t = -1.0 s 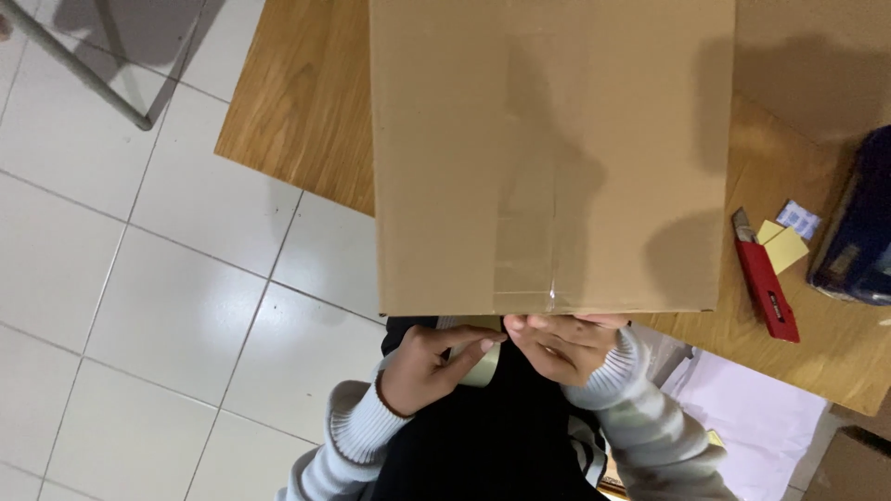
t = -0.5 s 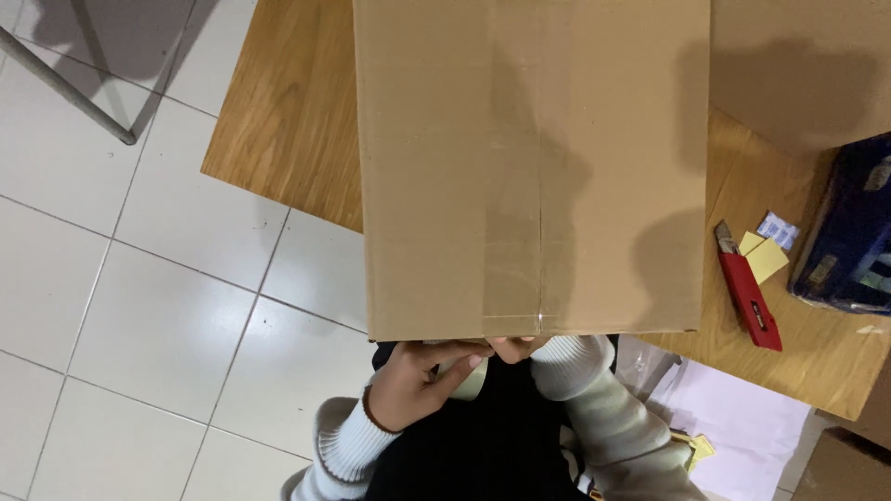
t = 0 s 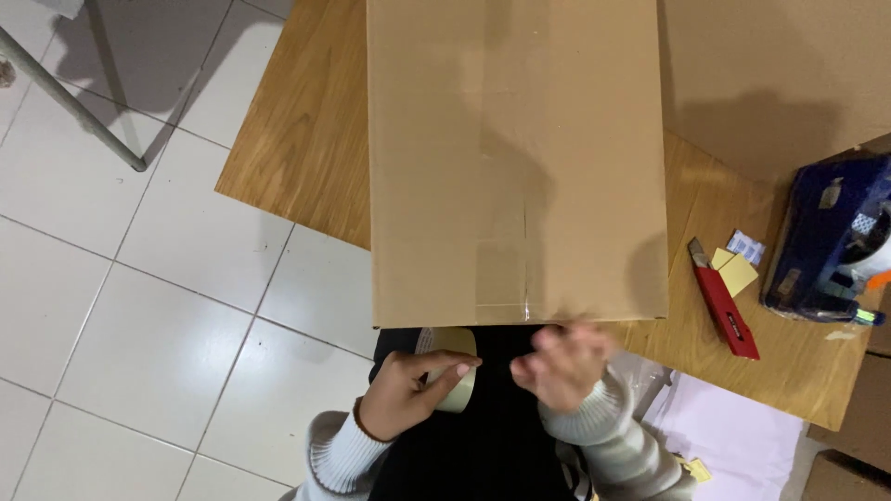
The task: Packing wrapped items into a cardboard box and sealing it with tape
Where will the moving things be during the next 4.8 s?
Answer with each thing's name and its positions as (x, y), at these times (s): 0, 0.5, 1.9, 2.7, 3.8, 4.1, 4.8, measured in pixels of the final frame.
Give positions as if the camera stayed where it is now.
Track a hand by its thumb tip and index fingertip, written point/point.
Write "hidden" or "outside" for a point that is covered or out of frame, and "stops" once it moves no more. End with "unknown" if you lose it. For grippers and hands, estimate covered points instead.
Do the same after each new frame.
taped brown cardboard box: (515, 139) (511, 147) (511, 137) (430, 242) (406, 269) (274, 423) (292, 322)
roll of clear packing tape: (447, 367) (450, 367) (308, 297) (160, 313) hidden hidden (224, 417)
left hand: (466, 372)/(478, 362) (469, 367)/(480, 357) (438, 328)/(284, 296) (198, 330)/(118, 340) (282, 308)/(277, 295) (256, 322)/(243, 317) (220, 385)/(197, 407)
right hand: (504, 363)/(524, 341) (498, 328)/(516, 280) outside (608, 230)/(623, 195) (422, 256)/(401, 250) (329, 312)/(314, 298) (322, 262)/(323, 264)

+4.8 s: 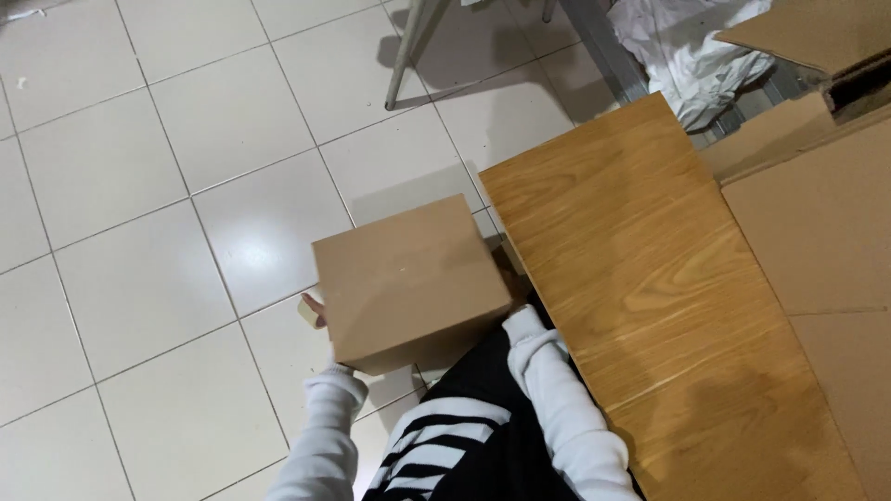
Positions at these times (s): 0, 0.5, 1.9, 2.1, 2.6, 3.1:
taped brown cardboard box: (411, 285) (413, 299) (420, 196) (432, 167) (447, 133) (454, 127)
roll of clear packing tape: (310, 310) (316, 336) (360, 252) (366, 218) (375, 175) (384, 170)
left hand: (331, 286)/(298, 286) (338, 332)/(296, 338) (399, 245)/(341, 239) (415, 207)/(355, 200) (433, 166)/(364, 151) (421, 157)/(371, 146)
right hand: (487, 266)/(476, 267) (490, 289)/(504, 267) (453, 291)/(448, 263) (454, 270)/(441, 239) (448, 302)/(439, 277) (536, 392)/(525, 372)

